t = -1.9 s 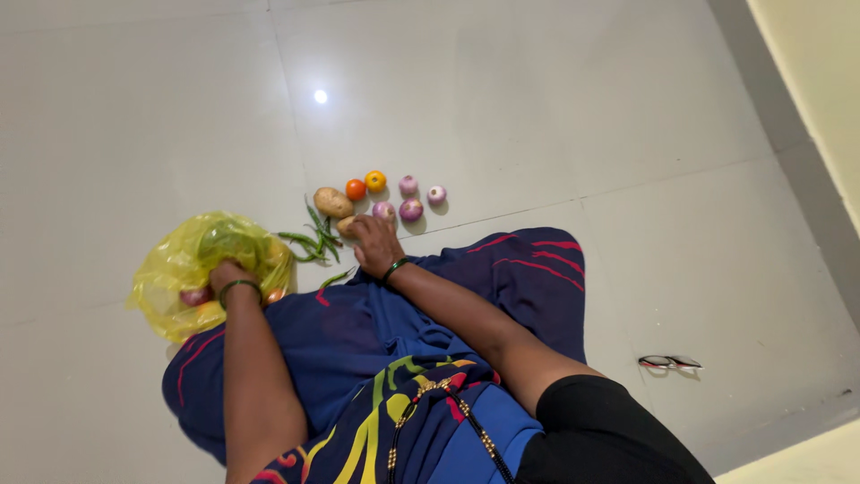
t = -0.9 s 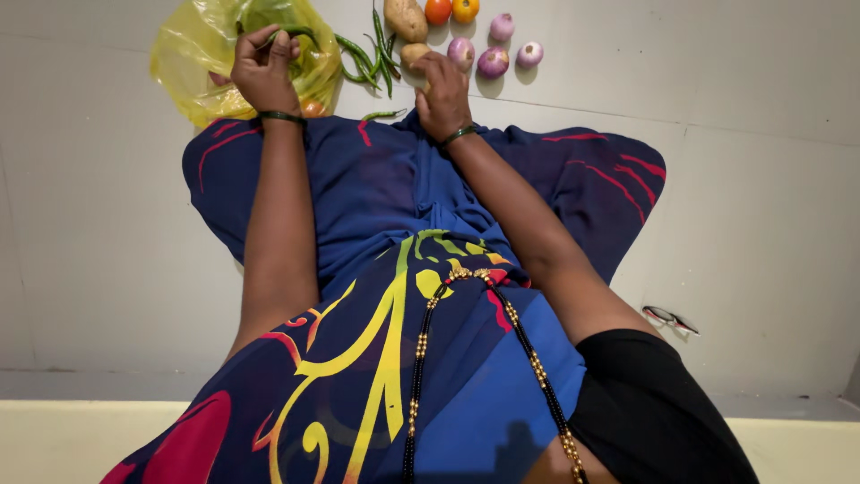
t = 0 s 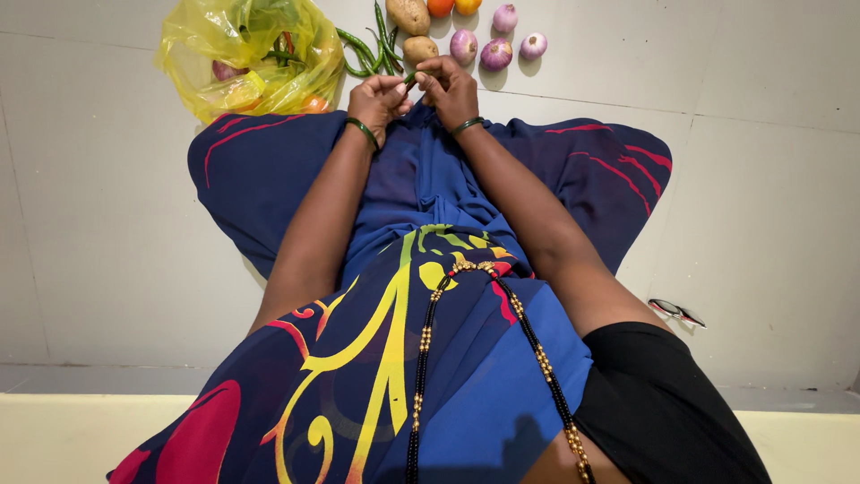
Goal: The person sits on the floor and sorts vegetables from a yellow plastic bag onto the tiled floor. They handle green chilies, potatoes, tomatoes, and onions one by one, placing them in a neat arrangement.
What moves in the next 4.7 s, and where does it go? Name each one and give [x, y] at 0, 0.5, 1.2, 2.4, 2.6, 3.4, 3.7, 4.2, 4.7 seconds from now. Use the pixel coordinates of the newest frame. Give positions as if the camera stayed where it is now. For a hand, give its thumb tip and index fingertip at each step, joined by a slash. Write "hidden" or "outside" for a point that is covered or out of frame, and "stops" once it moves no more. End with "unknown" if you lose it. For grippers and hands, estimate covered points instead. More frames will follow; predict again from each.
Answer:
green chilies: [408, 79] [410, 85] [409, 78] [422, 71] [423, 74] [366, 39] stops
left hand: [402, 85]/[400, 81] [408, 90]/[410, 87] [407, 91]/[412, 98] [411, 88]/[418, 85] [407, 86]/[414, 86] [364, 60]/[348, 42] [275, 53]/[269, 39] [292, 64]/[272, 46] [272, 48]/[262, 43]
right hand: [419, 75]/[421, 69] [413, 81]/[417, 75] [411, 82]/[414, 74] [411, 78]/[423, 56] [411, 80]/[414, 66] [417, 72]/[422, 48] [429, 57]/[433, 39] [453, 41]/[450, 32] [447, 48]/[443, 39]

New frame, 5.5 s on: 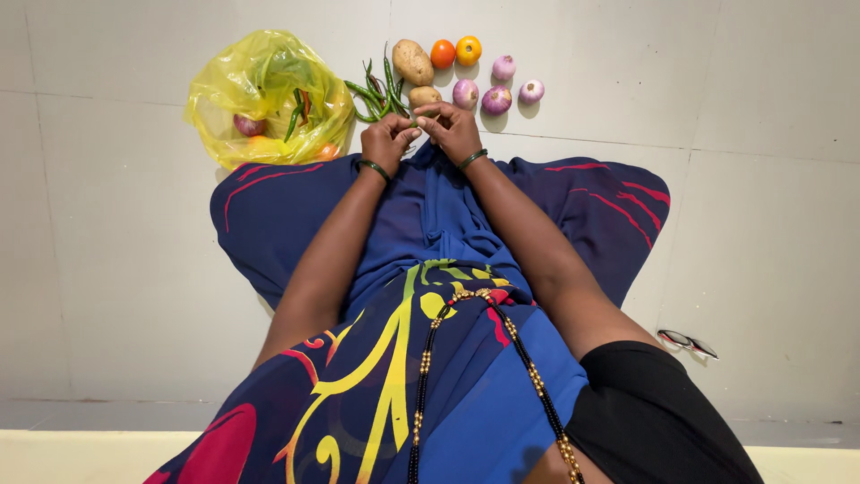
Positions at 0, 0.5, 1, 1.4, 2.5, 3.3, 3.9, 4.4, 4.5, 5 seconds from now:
green chilies: [410, 122] [424, 122] [428, 113] [423, 129] [411, 113] [426, 100] [423, 99] [419, 101] [416, 96] [411, 98]
left hand: [418, 132]/[412, 130] [415, 136]/[416, 133] [416, 138]/[417, 134] [422, 148]/[417, 139] [421, 132]/[420, 126] [414, 116]/[414, 119] [404, 106]/[408, 124] [407, 125]/[414, 123] [410, 129]/[415, 130] [418, 132]/[410, 140]
right hand: [420, 122]/[419, 114] [431, 111]/[431, 107] [419, 124]/[420, 126] [428, 112]/[427, 113] [414, 114]/[418, 105] [421, 103]/[429, 99] [420, 101]/[430, 108] [415, 107]/[416, 103] [414, 106]/[414, 100] [413, 111]/[409, 110]

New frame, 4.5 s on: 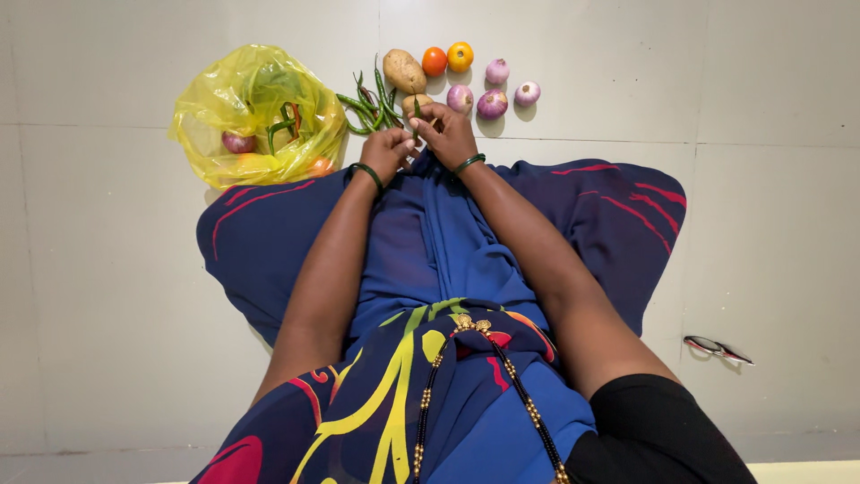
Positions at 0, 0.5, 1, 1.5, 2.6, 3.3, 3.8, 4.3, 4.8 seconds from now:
green chilies: [415, 112] [411, 114] [391, 130] stops
left hand: [411, 142]/[416, 143] [419, 146]/[412, 154] [390, 115]/[390, 126] [296, 114]/[282, 109] [316, 137]/[302, 131] [329, 137]/[317, 134] [314, 125]/[303, 123] [307, 136]/[307, 142] [330, 150]/[307, 140]
right hand: [414, 122]/[414, 116] [413, 126]/[409, 125] [411, 123]/[404, 120] [412, 120]/[406, 116] [413, 129]/[408, 119] [414, 133]/[406, 124] [413, 135]/[407, 125] [413, 139]/[408, 127] [413, 142]/[408, 133]

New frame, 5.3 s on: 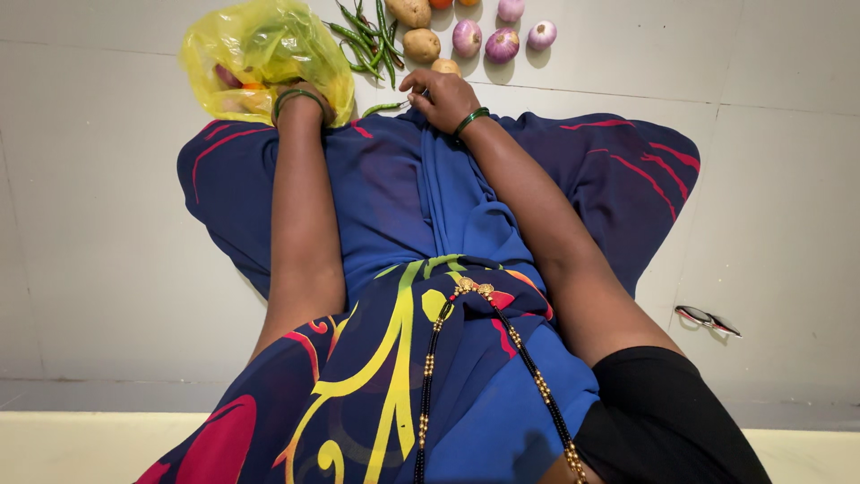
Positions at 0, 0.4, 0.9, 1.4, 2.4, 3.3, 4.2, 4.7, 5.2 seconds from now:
orange tomato: hidden [294, 67] [394, 57] [409, 62] [404, 57] [405, 61] [415, 66] stops
left hand: [318, 94]/[285, 77] [309, 79]/[265, 51] [417, 74]/[389, 38] [407, 67]/[407, 46] [407, 64]/[401, 47] [408, 69]/[402, 52] [414, 76]/[411, 61] [413, 81]/[418, 61] [419, 80]/[421, 56]
right hand: [413, 98]/[405, 86] [413, 99]/[403, 88] [414, 76]/[413, 39] [408, 90]/[406, 41] [409, 85]/[408, 38] [406, 91]/[398, 50] [401, 85]/[409, 46] [400, 98]/[405, 61] [400, 95]/[404, 56]

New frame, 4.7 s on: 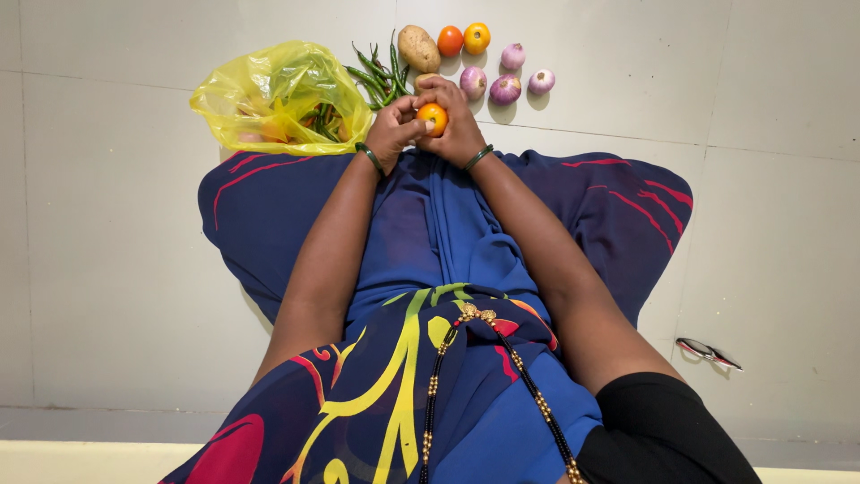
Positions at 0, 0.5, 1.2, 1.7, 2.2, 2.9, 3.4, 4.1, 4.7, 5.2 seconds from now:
orange tomato: [431, 120] [431, 118] [432, 122] [431, 117] [433, 124] [431, 117] [427, 117] [420, 107] stops
left hand: [427, 123]/[432, 105] [433, 122]/[435, 100] [433, 130]/[441, 110] [431, 122]/[428, 106] [430, 131]/[435, 110] [432, 122]/[426, 106] [425, 115]/[431, 104] [418, 107]/[422, 98] [415, 105]/[409, 87] [419, 107]/[417, 87]
right hand: [414, 138]/[420, 105] [415, 135]/[420, 101] [412, 150]/[417, 112] [417, 130]/[421, 98] [411, 145]/[420, 110] [416, 134]/[421, 100] [413, 139]/[421, 97] [414, 143]/[422, 80] stops

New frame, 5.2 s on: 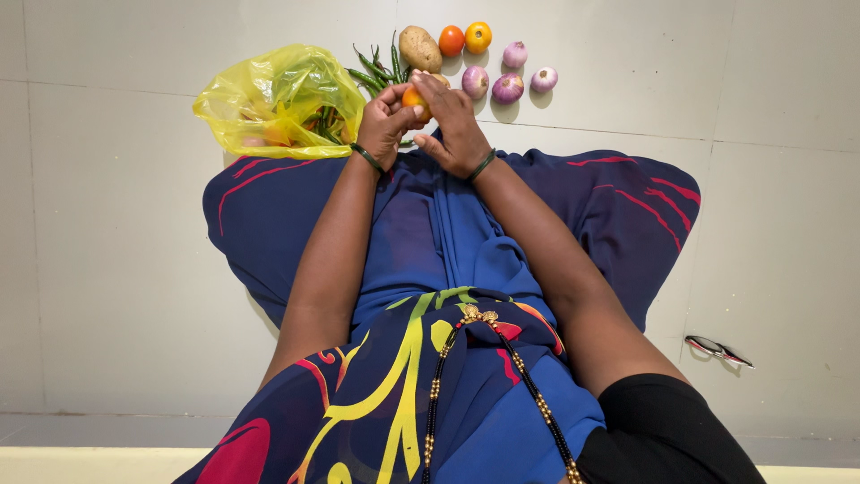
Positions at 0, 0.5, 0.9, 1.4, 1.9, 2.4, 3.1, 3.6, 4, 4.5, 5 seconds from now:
right hand: [413, 140]/[418, 79] [427, 124]/[424, 88] [412, 152]/[415, 88] [418, 135]/[425, 77] [424, 127]/[422, 84] [404, 156]/[408, 91] [424, 131]/[432, 81] [409, 155]/[414, 92] [417, 142]/[426, 79] [427, 129]/[437, 77] [407, 157]/[415, 95]

